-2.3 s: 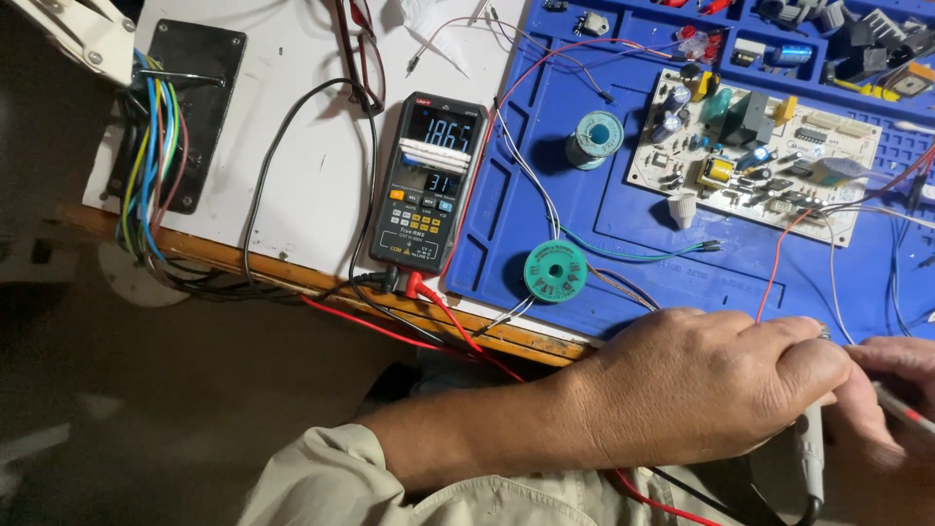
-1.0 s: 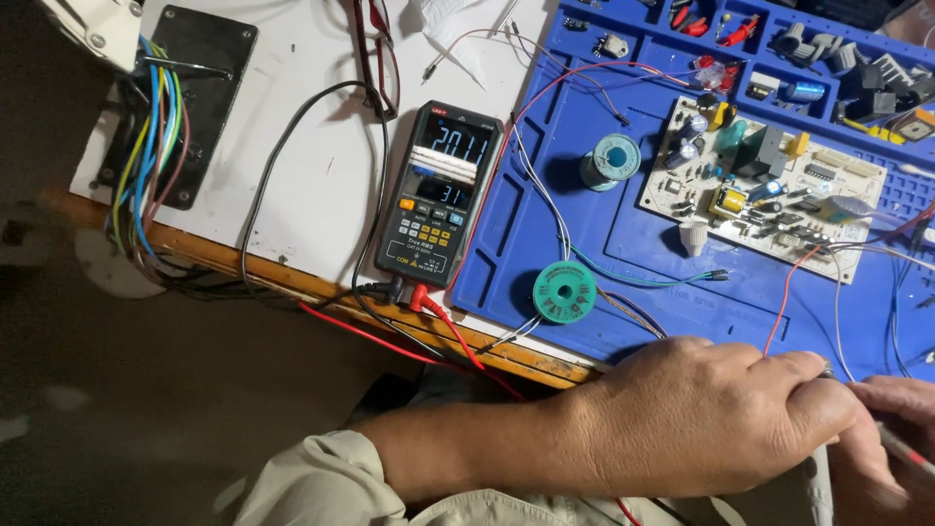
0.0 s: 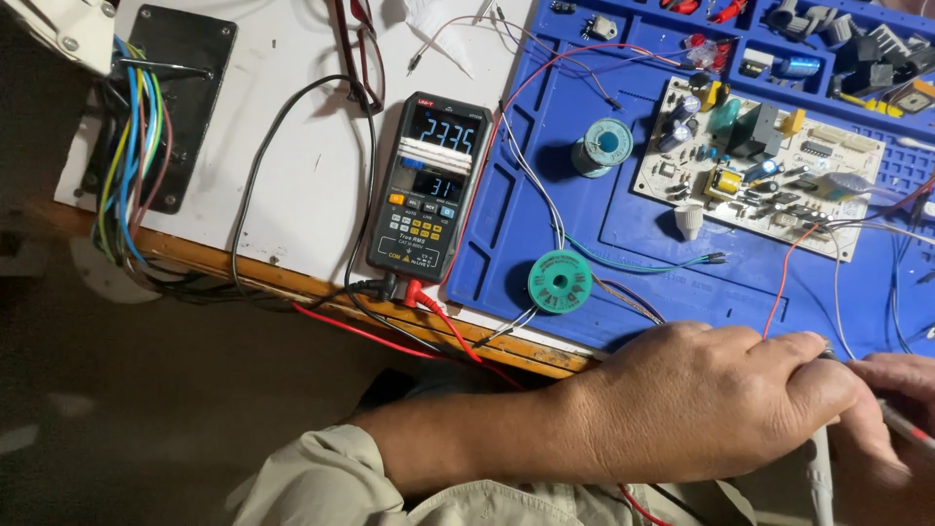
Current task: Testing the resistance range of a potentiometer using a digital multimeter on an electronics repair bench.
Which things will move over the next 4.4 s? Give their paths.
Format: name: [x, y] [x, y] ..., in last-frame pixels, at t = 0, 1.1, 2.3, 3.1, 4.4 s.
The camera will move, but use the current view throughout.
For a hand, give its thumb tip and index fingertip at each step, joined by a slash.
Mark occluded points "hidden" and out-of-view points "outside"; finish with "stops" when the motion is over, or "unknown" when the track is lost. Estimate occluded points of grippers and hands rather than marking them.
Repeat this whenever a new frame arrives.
grey multimeter probe with black lead: [820, 468] [817, 466] [816, 466] [814, 464] [766, 412]
grey multimeter probe with red lead: [910, 430] [908, 425] [907, 424] [907, 422] outside
left hand: [801, 386]/[812, 387] [804, 384]/[812, 385] [799, 380]/[811, 386] [800, 381]/[810, 387] [826, 405]/[833, 370]
right hand: [832, 379]/[854, 371] [830, 377]/[855, 371] [834, 375]/[857, 369] [835, 379]/[858, 371] [884, 387]/[891, 382]

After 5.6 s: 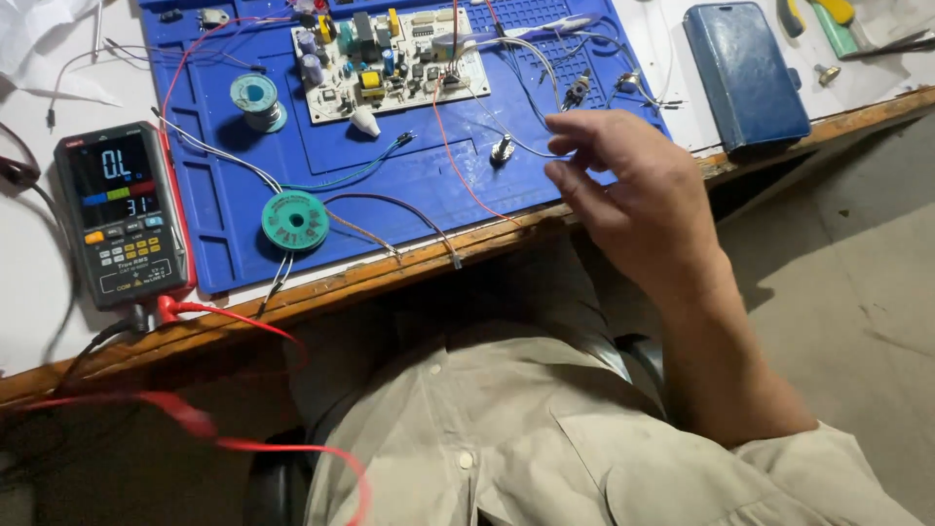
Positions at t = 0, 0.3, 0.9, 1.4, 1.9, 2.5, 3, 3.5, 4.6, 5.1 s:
small metal potentiometer: [501, 150] [502, 143] [528, 156] [606, 158] [641, 141] [617, 138] [557, 153] [555, 156] stops
light grey jumper wire: [497, 131] [497, 131] [497, 131] [497, 131] [487, 134] [464, 130] [446, 136] [445, 135] [447, 126] [445, 125]
right hand: [552, 163]/[550, 121] [500, 148]/[511, 142] [532, 160]/[541, 156] [609, 169]/[624, 157] [646, 147]/[655, 141] [623, 139]/[627, 147] [573, 146]/[565, 153] [569, 149]/[562, 158] stops

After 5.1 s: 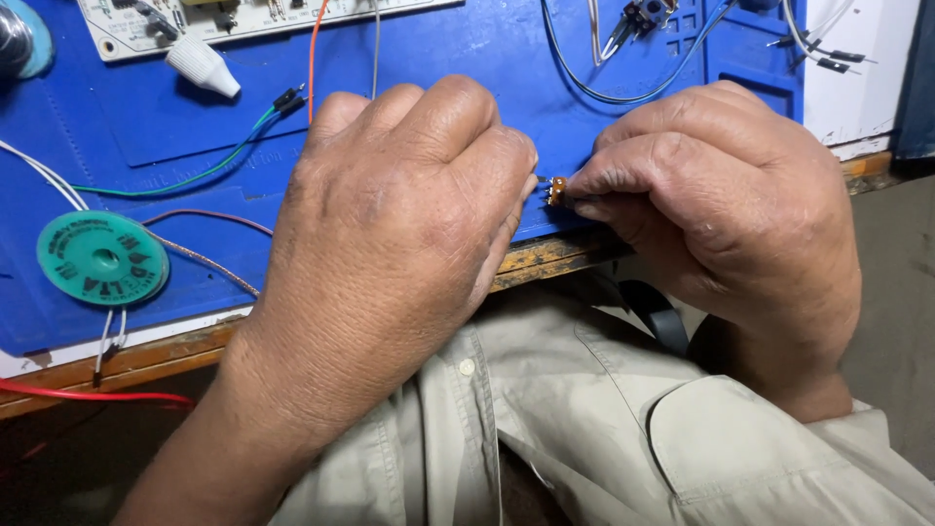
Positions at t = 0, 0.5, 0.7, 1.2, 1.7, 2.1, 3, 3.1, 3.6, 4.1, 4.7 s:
small metal potentiometer: [558, 191] [558, 192] [557, 192] [562, 187] [559, 194] [560, 193] [560, 189] [560, 189] [563, 194] [590, 149] [665, 127]
light grey jumper wire: [375, 70] [378, 64] [375, 65] [455, 120] stops
orange jumper wire: [311, 70] [311, 70] [311, 70] [306, 141] [319, 95] [328, 84] [323, 75] [325, 76] [324, 79] [432, 121] [432, 121]
left hand: [516, 156]/[481, 197] [519, 171]/[496, 205] [509, 169]/[491, 198] [436, 270]/[431, 269] [476, 174]/[478, 239] [495, 166]/[492, 232] [496, 148]/[496, 221] [499, 151]/[496, 221] [548, 206]/[515, 149] [379, 281]/[361, 257] [364, 286]/[358, 280]
right hand: [586, 181]/[582, 195] [592, 180]/[582, 183] [592, 177]/[579, 185] [575, 172]/[585, 184] [596, 181]/[581, 191] [601, 174]/[587, 185] [597, 173]/[583, 180] [599, 171]/[587, 182] [589, 199]/[593, 174] [610, 167]/[612, 135] [896, 81]/[915, 49]

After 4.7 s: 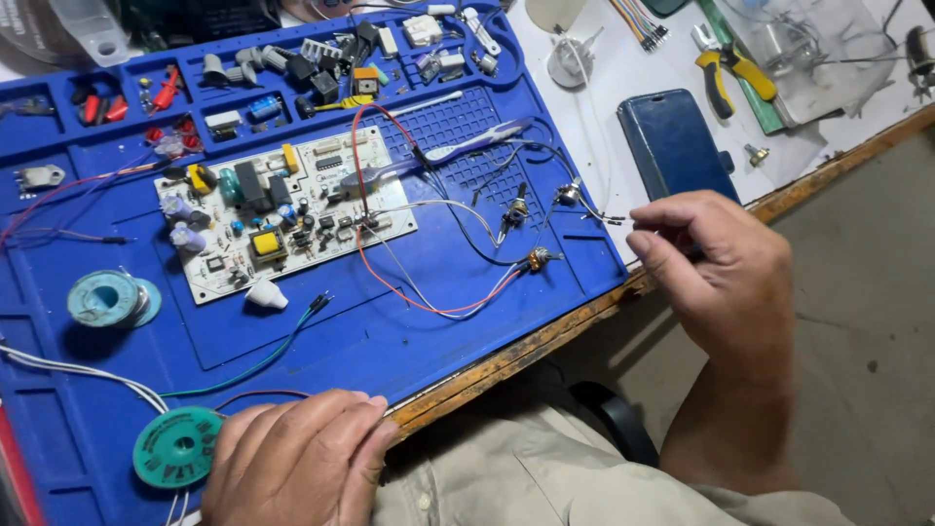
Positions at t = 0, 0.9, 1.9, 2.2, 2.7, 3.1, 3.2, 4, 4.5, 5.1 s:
small metal potentiometer: [568, 193] [668, 195] outside [534, 511] [530, 460] [456, 499] [436, 510] [462, 336] [460, 354] [315, 497]
blue jumper wire: [504, 262] [578, 251] [444, 433] [399, 448] [389, 470] [344, 429] [343, 424] [372, 391] [443, 360] [93, 484]
red wire with black connector: [380, 111] [380, 111] [470, 263] [451, 248] [444, 211] stops
left hand: [386, 411]/[380, 408] [382, 406]/[378, 401] [496, 419]/[466, 344] [428, 452]/[433, 369] [428, 485]/[415, 406] [391, 441]/[362, 340] [381, 423]/[381, 345] [400, 405]/[361, 329] [425, 372]/[402, 413] [142, 440]/[223, 387]
right hand: [635, 232]/[635, 218] [665, 207]/[675, 186] outside outside/[556, 510] [521, 485]/[519, 450] [459, 513]/[457, 488] [465, 518]/[448, 484] [460, 328]/[455, 319] [463, 345]/[465, 335] [475, 400]/[457, 340]

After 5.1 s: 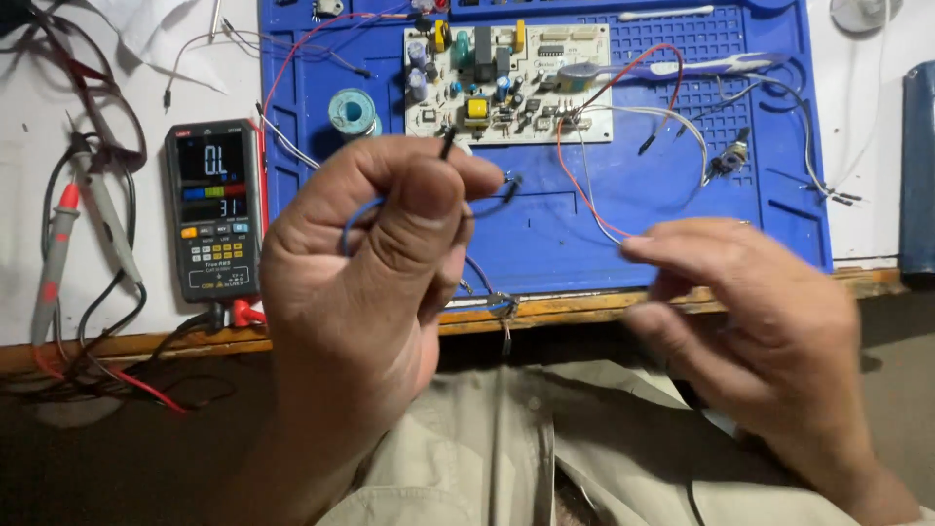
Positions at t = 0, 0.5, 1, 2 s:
small metal potentiometer: [503, 305] [578, 301] [578, 278] [578, 271]
blue jumper wire: [352, 226] [474, 326] [486, 283] [418, 248]
left hand: [431, 183]/[468, 184] [417, 275]/[436, 223] [436, 347]/[395, 296] [555, 276]/[541, 290]
right hand: [629, 311]/[633, 250] [575, 308]/[585, 290] [569, 286]/[593, 259] [601, 272]/[603, 257]

